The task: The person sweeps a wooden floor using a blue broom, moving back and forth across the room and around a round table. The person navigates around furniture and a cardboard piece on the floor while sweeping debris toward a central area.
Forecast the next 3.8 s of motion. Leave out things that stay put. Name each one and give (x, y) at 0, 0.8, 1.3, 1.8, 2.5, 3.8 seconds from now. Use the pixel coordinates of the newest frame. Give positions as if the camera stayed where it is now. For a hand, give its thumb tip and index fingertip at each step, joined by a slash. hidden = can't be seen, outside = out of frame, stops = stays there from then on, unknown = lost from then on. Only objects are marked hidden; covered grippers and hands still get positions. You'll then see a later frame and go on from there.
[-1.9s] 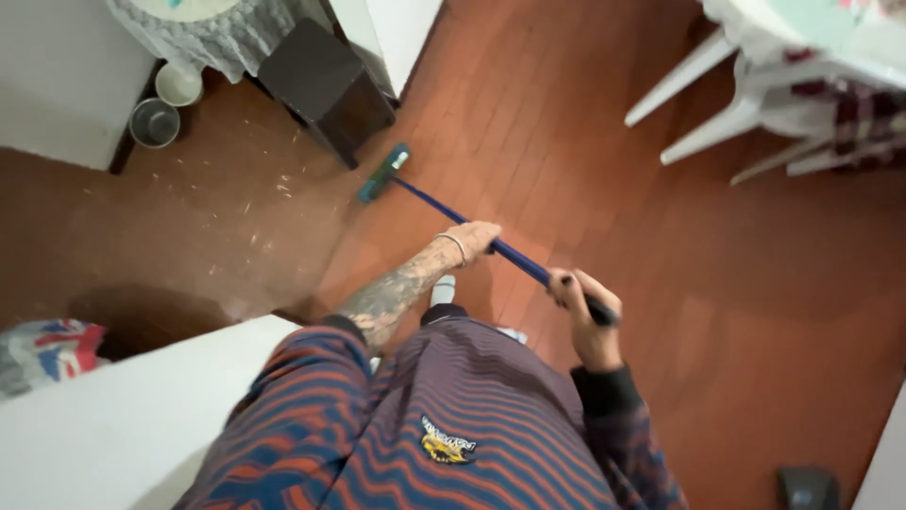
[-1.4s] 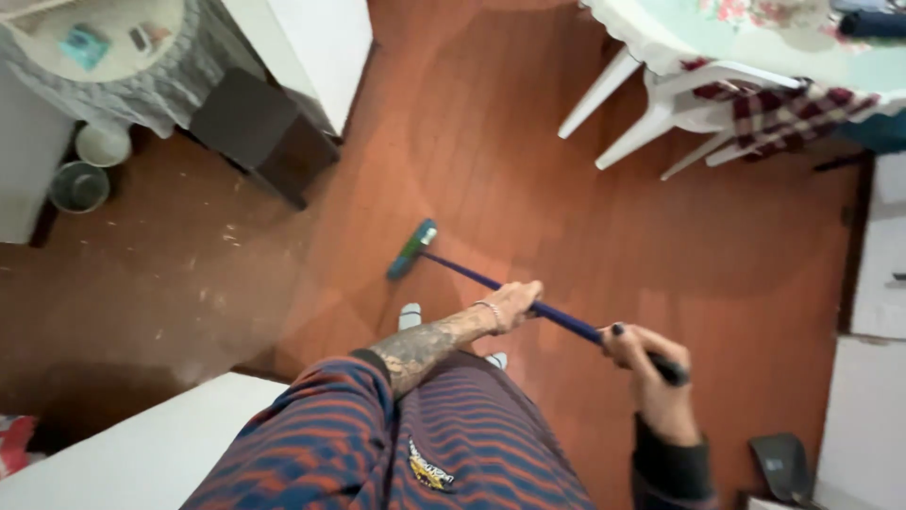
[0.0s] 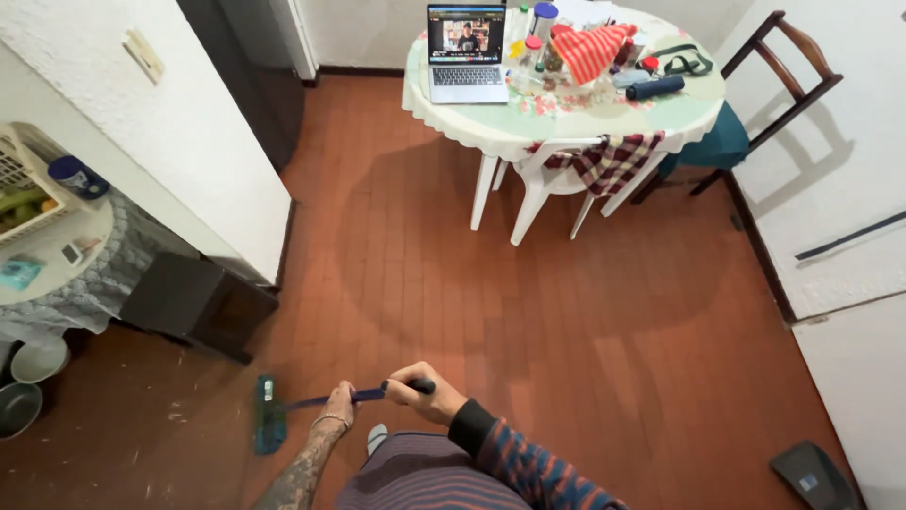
blue-handled broom: (320, 401) (496, 384) (417, 386) (275, 453) (442, 432) (573, 458)
left hand: (361, 402)/(355, 395) (540, 395)/(533, 390) (468, 394)/(465, 385) (334, 448)/(331, 443) (496, 426)/(487, 420) (616, 457)/(620, 450)
right hand: (383, 386)/(401, 404) (590, 386)/(587, 414) (533, 391)/(549, 435) (349, 433)/(365, 462) (527, 406)/(546, 441) (801, 463)/(833, 499)

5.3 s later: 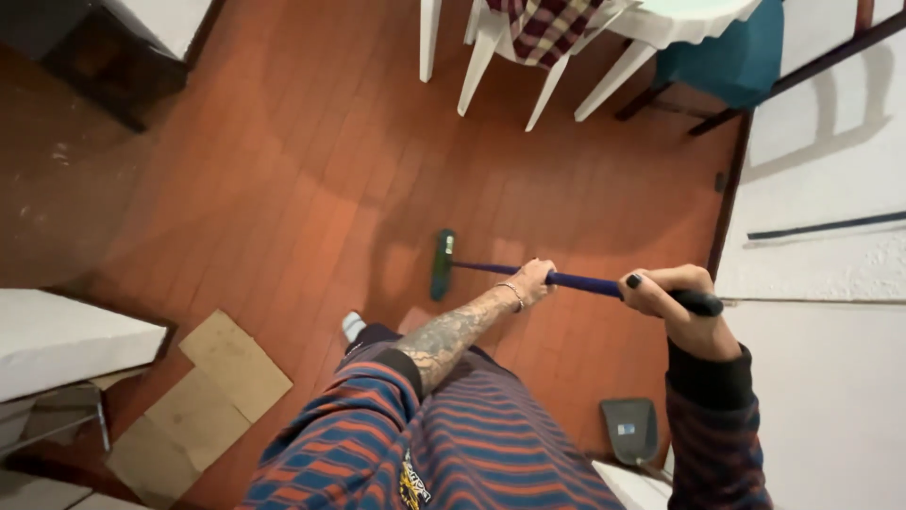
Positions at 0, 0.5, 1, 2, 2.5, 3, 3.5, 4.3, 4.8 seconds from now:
blue-handled broom: (510, 271) (452, 294) (350, 334) (572, 270) (580, 265) (421, 417) outside (438, 362) (413, 444)
left hand: (557, 285)/(552, 278) (505, 291)/(506, 285) (416, 317)/(419, 306) (592, 264)/(590, 262) (597, 254)/(592, 250) (460, 341)/(441, 335) (411, 438)/(401, 441) (482, 308)/(467, 296) (458, 378)/(443, 360)
right hand: (626, 272)/(645, 317) (550, 319)/(580, 364) (436, 351)/(467, 388) (700, 259)/(732, 292) (763, 261)/(789, 288) (549, 353)/(579, 361) outside (525, 356)/(539, 357) (527, 403)/(528, 403)

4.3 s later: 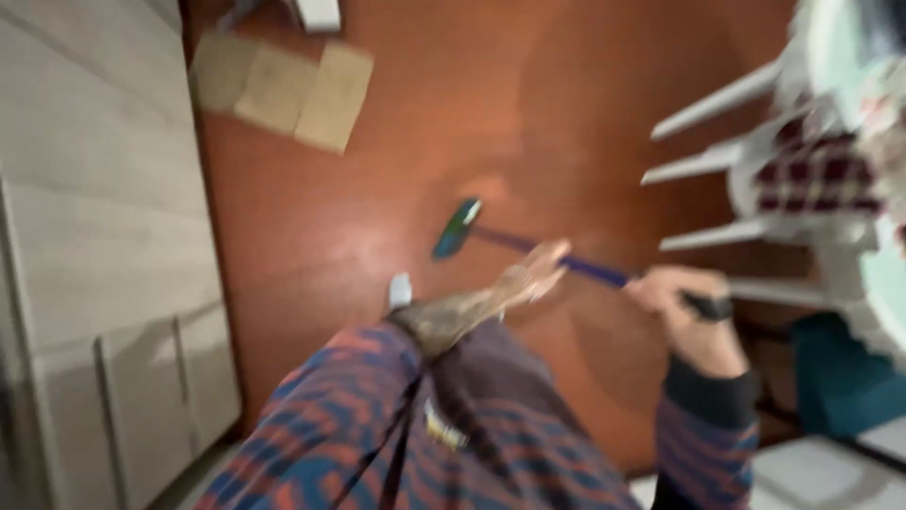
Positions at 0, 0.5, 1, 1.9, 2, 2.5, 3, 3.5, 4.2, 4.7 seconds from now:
blue-handled broom: (524, 245) (447, 254) (388, 268) (538, 245) (518, 224) (550, 260) (625, 315) (540, 285) (702, 369) (626, 228)
left hand: (563, 273)/(563, 257) (490, 281)/(498, 262) (415, 289)/(411, 277) (538, 269)/(547, 268) (511, 247)/(526, 247) (517, 288)/(537, 282) (609, 348)/(609, 350) (530, 315)/(533, 306) (688, 409)/(688, 408) (603, 271)/(618, 269)
right hand: (638, 286)/(636, 302) (598, 308)/(593, 311) (472, 300)/(479, 310) (677, 329)/(663, 355) (637, 304)/(620, 318) (626, 352)/(616, 372) (755, 436)/(745, 471) (696, 368)/(687, 411) outside (804, 325)/(783, 334)

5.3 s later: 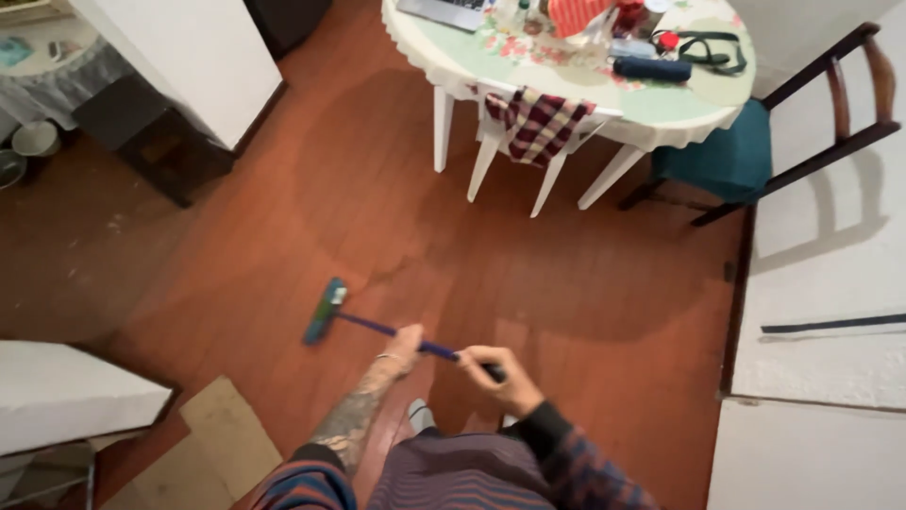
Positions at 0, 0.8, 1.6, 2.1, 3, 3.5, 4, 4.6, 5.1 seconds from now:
blue-handled broom: (388, 330) (411, 345) (156, 316) (217, 295) (154, 328) (262, 296) (213, 284) (184, 306) (244, 275)
left hand: (426, 349)/(424, 332) (466, 358)/(466, 353) (241, 332)/(241, 323) (314, 299)/(305, 293) (262, 329)/(259, 327) (352, 304)/(348, 301) (303, 289)/(306, 298) (274, 305)/(265, 298) (330, 284)/(323, 278)
right hand: (461, 358)/(465, 371) (532, 375)/(538, 403) (189, 329)/(189, 338) (222, 285)/(226, 292) (143, 330)/(144, 339) (246, 282)/(254, 303) (230, 280)/(250, 299) (187, 249)/(196, 272) (267, 236)/(266, 253)

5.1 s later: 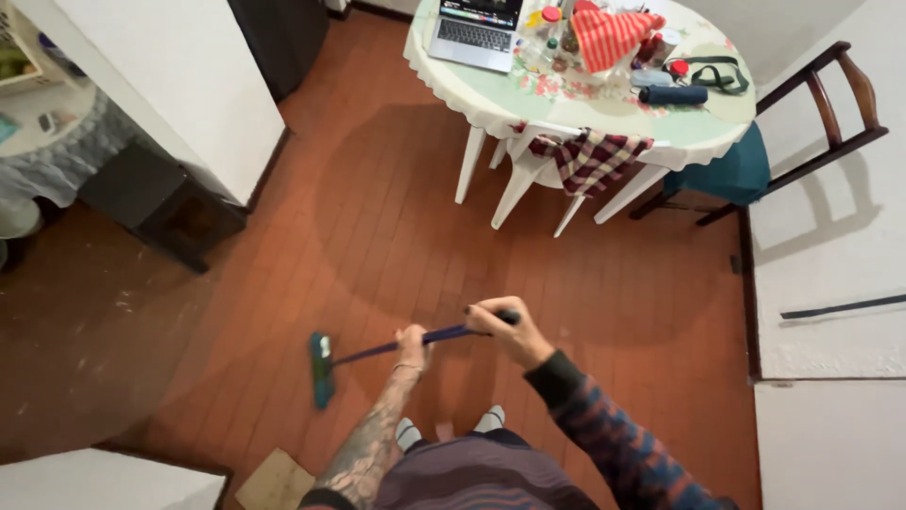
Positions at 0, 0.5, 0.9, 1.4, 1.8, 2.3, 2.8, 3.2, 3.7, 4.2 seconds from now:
blue-handled broom: (389, 347) (570, 326) (670, 351) (552, 279) (454, 250) (438, 269) (526, 283) (508, 270) (474, 301) (609, 318)
left hand: (438, 335)/(432, 331) (597, 351)/(596, 342) (707, 389)/(696, 385) (582, 312)/(581, 306) (482, 287)/(486, 275) (471, 310)/(468, 302) (569, 334)/(557, 324) (545, 322)/(535, 312) (506, 330)/(502, 323) (640, 351)/(635, 343)
right hand: (467, 312)/(471, 329) (717, 340)/(707, 354) (864, 403)/(870, 442) (718, 309)/(713, 337) (555, 262)/(544, 274) (502, 293)/(508, 318) (591, 310)/(602, 340) (617, 302)/(619, 341) (582, 302)/(594, 333) (751, 296)/(760, 339)

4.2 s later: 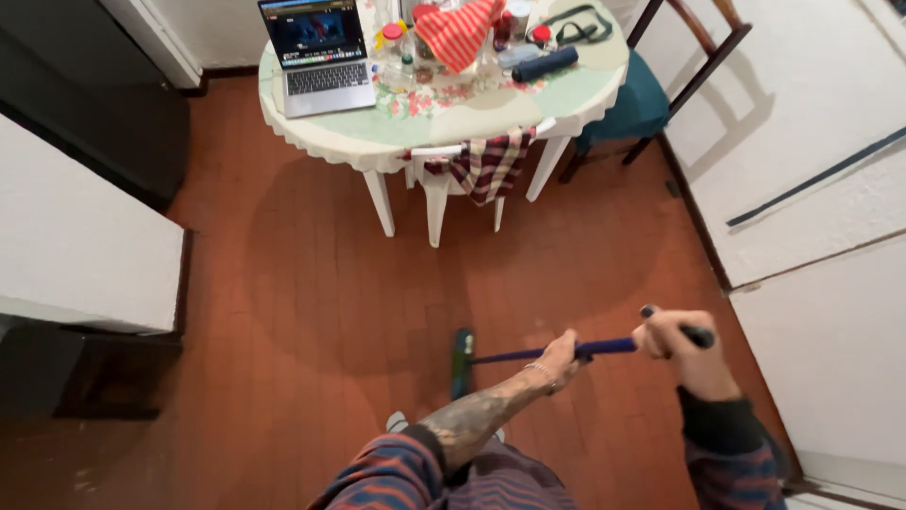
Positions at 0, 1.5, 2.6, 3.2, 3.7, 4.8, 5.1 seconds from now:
blue-handled broom: (535, 353) (416, 365) (646, 287) (461, 372) (413, 386) (509, 309) (461, 310)
left hand: (584, 363)/(578, 355) (482, 361)/(473, 355) (643, 287)/(636, 293) (508, 372)/(508, 350) (464, 386)/(467, 379) (562, 310)/(557, 303) (504, 312)/(503, 304)
right hand: (640, 315)/(660, 357) (509, 312)/(499, 336) (708, 246)/(714, 276) (578, 352)/(579, 372) (505, 360)/(509, 392) (673, 252)/(667, 283) (600, 280)/(599, 298)

